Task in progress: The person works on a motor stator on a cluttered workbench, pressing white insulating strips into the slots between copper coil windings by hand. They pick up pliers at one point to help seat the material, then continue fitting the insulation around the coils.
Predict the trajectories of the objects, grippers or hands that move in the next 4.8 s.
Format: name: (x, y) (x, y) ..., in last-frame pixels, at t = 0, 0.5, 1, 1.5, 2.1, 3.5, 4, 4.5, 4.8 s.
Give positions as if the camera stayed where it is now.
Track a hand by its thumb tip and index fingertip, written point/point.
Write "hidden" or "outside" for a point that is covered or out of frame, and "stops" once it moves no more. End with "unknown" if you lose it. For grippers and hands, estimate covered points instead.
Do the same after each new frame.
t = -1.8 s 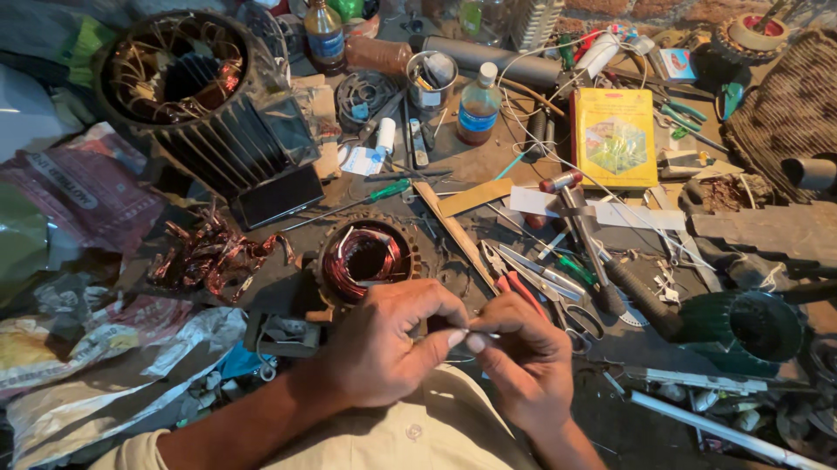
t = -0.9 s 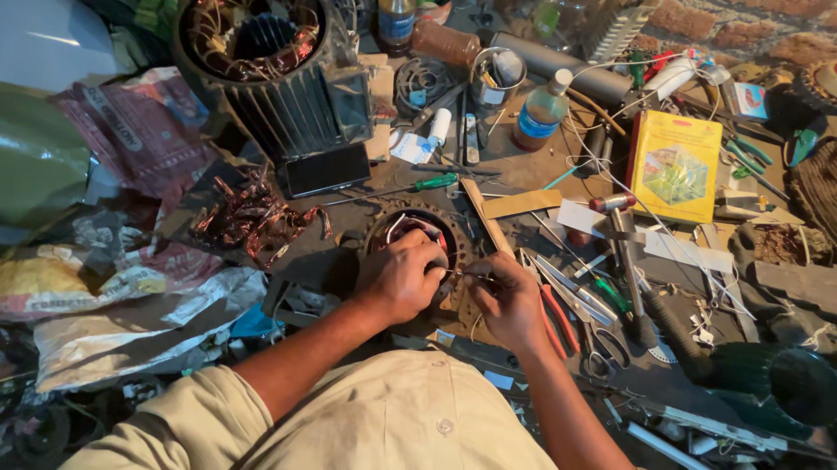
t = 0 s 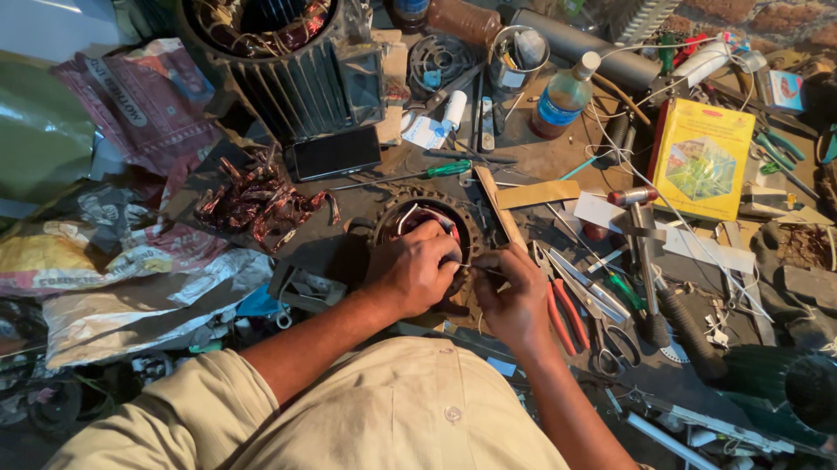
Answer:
large metal scissors: (598, 322) (598, 322) (598, 322) (598, 322) (599, 318) (520, 357) (523, 364) (522, 359) (590, 329)
shorter white insulating sleeve: (463, 265) (457, 266) (449, 265) (448, 266) (471, 304) (421, 315) (423, 313) (423, 315) (428, 257)
left hand: (456, 265)/(454, 261) (438, 266)/(441, 255) (439, 265)/(438, 258) (434, 260)/(433, 251) (484, 296)/(471, 278) (437, 262)/(438, 265) (439, 263)/(439, 266) (437, 264)/(439, 267) (437, 198)/(432, 208)
right hand: (476, 272)/(478, 267) (469, 272)/(472, 263) (453, 272)/(451, 264) (456, 274)/(456, 264) (606, 346)/(607, 331) (545, 403)/(523, 400) (555, 412)/(523, 402) (533, 399)/(529, 403) (569, 365)/(567, 366)

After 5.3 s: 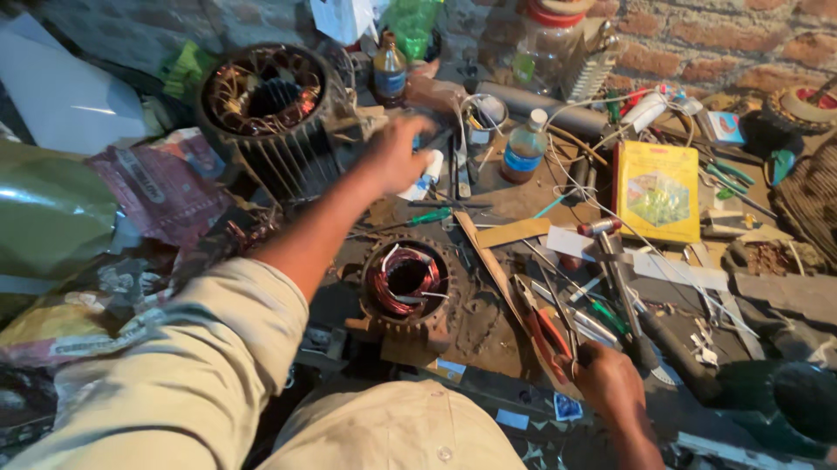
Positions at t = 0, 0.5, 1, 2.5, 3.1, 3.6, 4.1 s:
large metal scissors: (565, 326) (562, 334) (565, 335) (569, 345) stops
shorter white insulating sleeve: (463, 111) (427, 104) stops
long white insulating sleeve: (647, 243) (647, 243) (647, 243) (648, 236) (562, 258) (537, 295) (550, 277)
left hand: (445, 142)/(448, 115) (326, 257)/(328, 253) (384, 275)/(368, 248) (388, 276)/(373, 251) (463, 331)/(465, 321) (459, 328)/(458, 324) (423, 302)/(412, 297)
right hand: (563, 359)/(577, 358) (571, 365)/(584, 362) (568, 380)/(588, 371) (644, 285)/(648, 272) (559, 302)/(561, 293) (515, 330)/(530, 308) (528, 344)/(525, 336)

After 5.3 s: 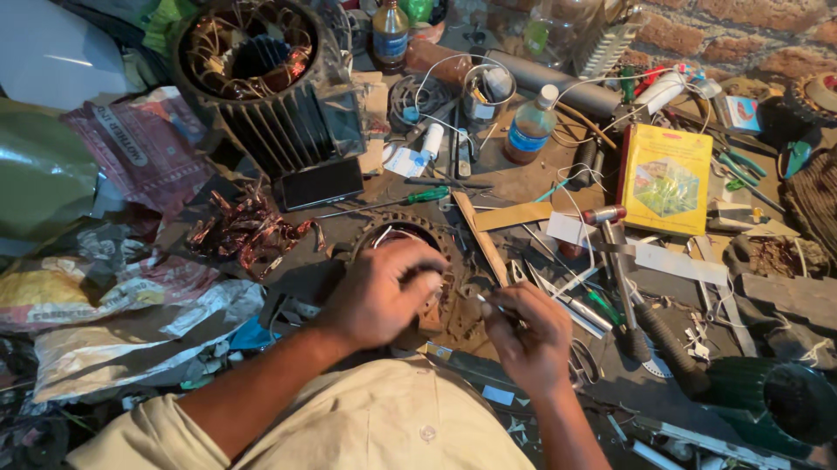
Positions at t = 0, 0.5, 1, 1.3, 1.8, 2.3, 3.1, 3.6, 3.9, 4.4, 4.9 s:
large metal scissors: (570, 337) (570, 337) (570, 337) (570, 337) (570, 337) (570, 337) (563, 322) (560, 326) (559, 336) (500, 376) (473, 354)
long white insulating sleeve: (575, 278) (571, 279) (569, 281) (569, 282) (568, 281) (560, 277) (532, 293) (521, 262) (521, 258) (519, 265) (523, 273)
left hand: (433, 282)/(437, 270) (439, 288)/(439, 281) (440, 287)/(437, 282) (440, 288)/(437, 283) (406, 279)/(404, 275) (411, 281)/(411, 277) (437, 299)/(440, 277) (444, 289)/(436, 287) (445, 288)/(437, 285) stops
right hand: (490, 311)/(490, 302) (465, 303)/(458, 289) (460, 303)/(456, 288) (455, 300)/(452, 289) (442, 297)/(437, 285) (432, 295)/(427, 280) (562, 344)/(571, 339) (561, 360)/(576, 349) (559, 369)/(573, 371) (522, 441)/(510, 431) (471, 405)/(480, 408)

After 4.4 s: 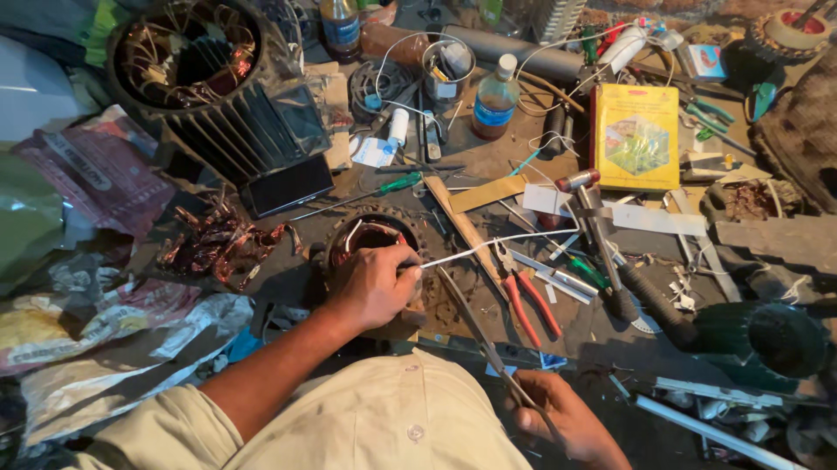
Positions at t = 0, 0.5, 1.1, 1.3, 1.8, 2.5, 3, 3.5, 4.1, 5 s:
small motor stator with copper windings: (373, 251) (375, 249) (373, 248) (375, 249) (373, 261) (377, 251) (376, 249) (389, 254) (399, 268) (382, 251)
large metal scissors: (492, 352) (462, 335) (455, 322) (468, 324) (554, 280) (533, 290) stops
left hand: (420, 269)/(417, 265) (421, 272)/(418, 265) (416, 270)/(414, 268) (423, 269)/(417, 254) (395, 259)/(411, 217) (366, 293)/(365, 271) (388, 297)/(394, 276) (388, 255)/(408, 232) (416, 270)/(425, 265) (399, 278)/(403, 271)
right hand: (520, 413)/(509, 405) (466, 385)/(477, 387) (459, 367)/(465, 363) (471, 369)/(476, 364) (549, 320)/(577, 320) (440, 303)/(440, 294) (409, 252)/(412, 249) (421, 267)/(432, 260) (424, 284)/(431, 272) (418, 265)/(415, 254)

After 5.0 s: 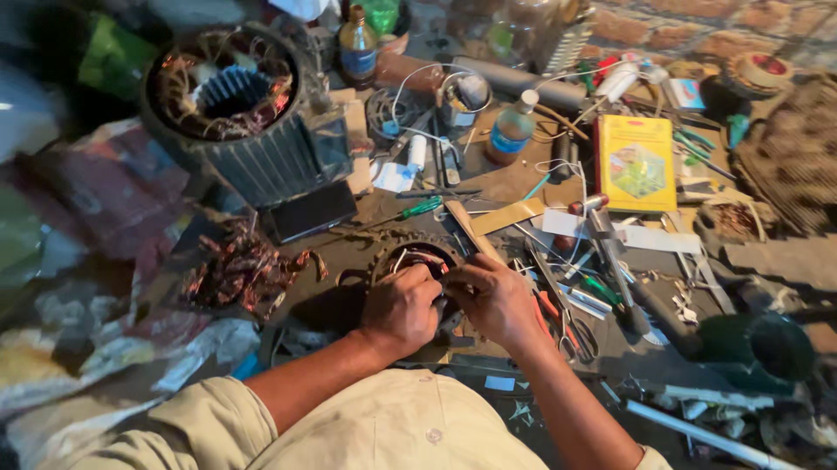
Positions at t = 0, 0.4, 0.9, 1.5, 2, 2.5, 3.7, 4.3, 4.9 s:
small motor stator with copper windings: (416, 277) (413, 279) (422, 275) (422, 289) (425, 289) (430, 289) (437, 282) stops
left hand: (434, 303)/(438, 296) (433, 306)/(432, 309) (445, 301)/(436, 289) (394, 359)/(364, 265) (373, 336)/(380, 242) (372, 322)/(401, 233) (442, 328)/(447, 323) (450, 323)/(453, 320) (448, 319)/(453, 317)
right hand: (452, 290)/(449, 280) (447, 298)/(441, 289) (484, 292)/(478, 276) (484, 252)/(457, 248) (494, 286)/(469, 274) (504, 279)/(480, 265) (476, 336)/(476, 338) (486, 329)/(489, 333) (482, 317)/(489, 325)

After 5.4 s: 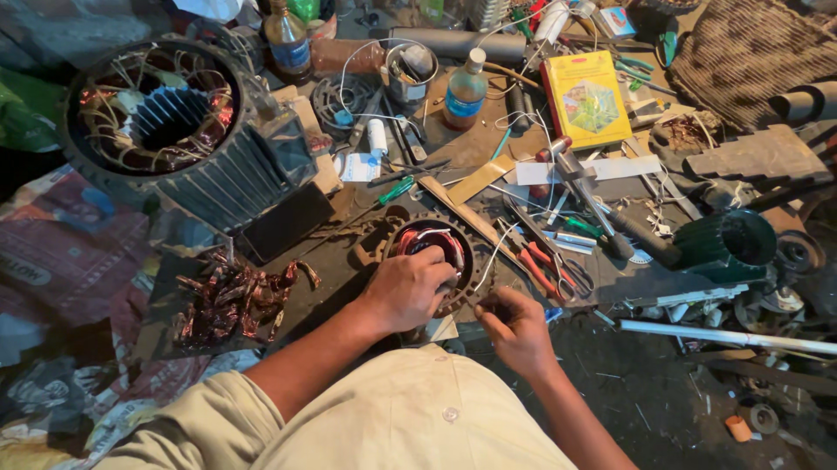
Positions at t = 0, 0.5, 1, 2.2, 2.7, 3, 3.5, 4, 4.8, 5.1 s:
left hand: (442, 291)/(446, 284) (440, 287)/(449, 283) (444, 292)/(449, 285) (454, 286)/(452, 280) (434, 298)/(433, 285) (447, 295)/(457, 290) (427, 300)/(439, 292) (422, 305)/(431, 296) (439, 313)/(444, 303) (428, 309)/(436, 304)
right hand: (477, 310)/(484, 314) (485, 285)/(486, 280) (488, 270)/(489, 269) (468, 320)/(463, 310) (483, 279)/(480, 274) (487, 291)/(489, 286) (493, 301)/(484, 289) (482, 306)/(475, 303) (474, 299)/(473, 302) (482, 293)/(480, 295)

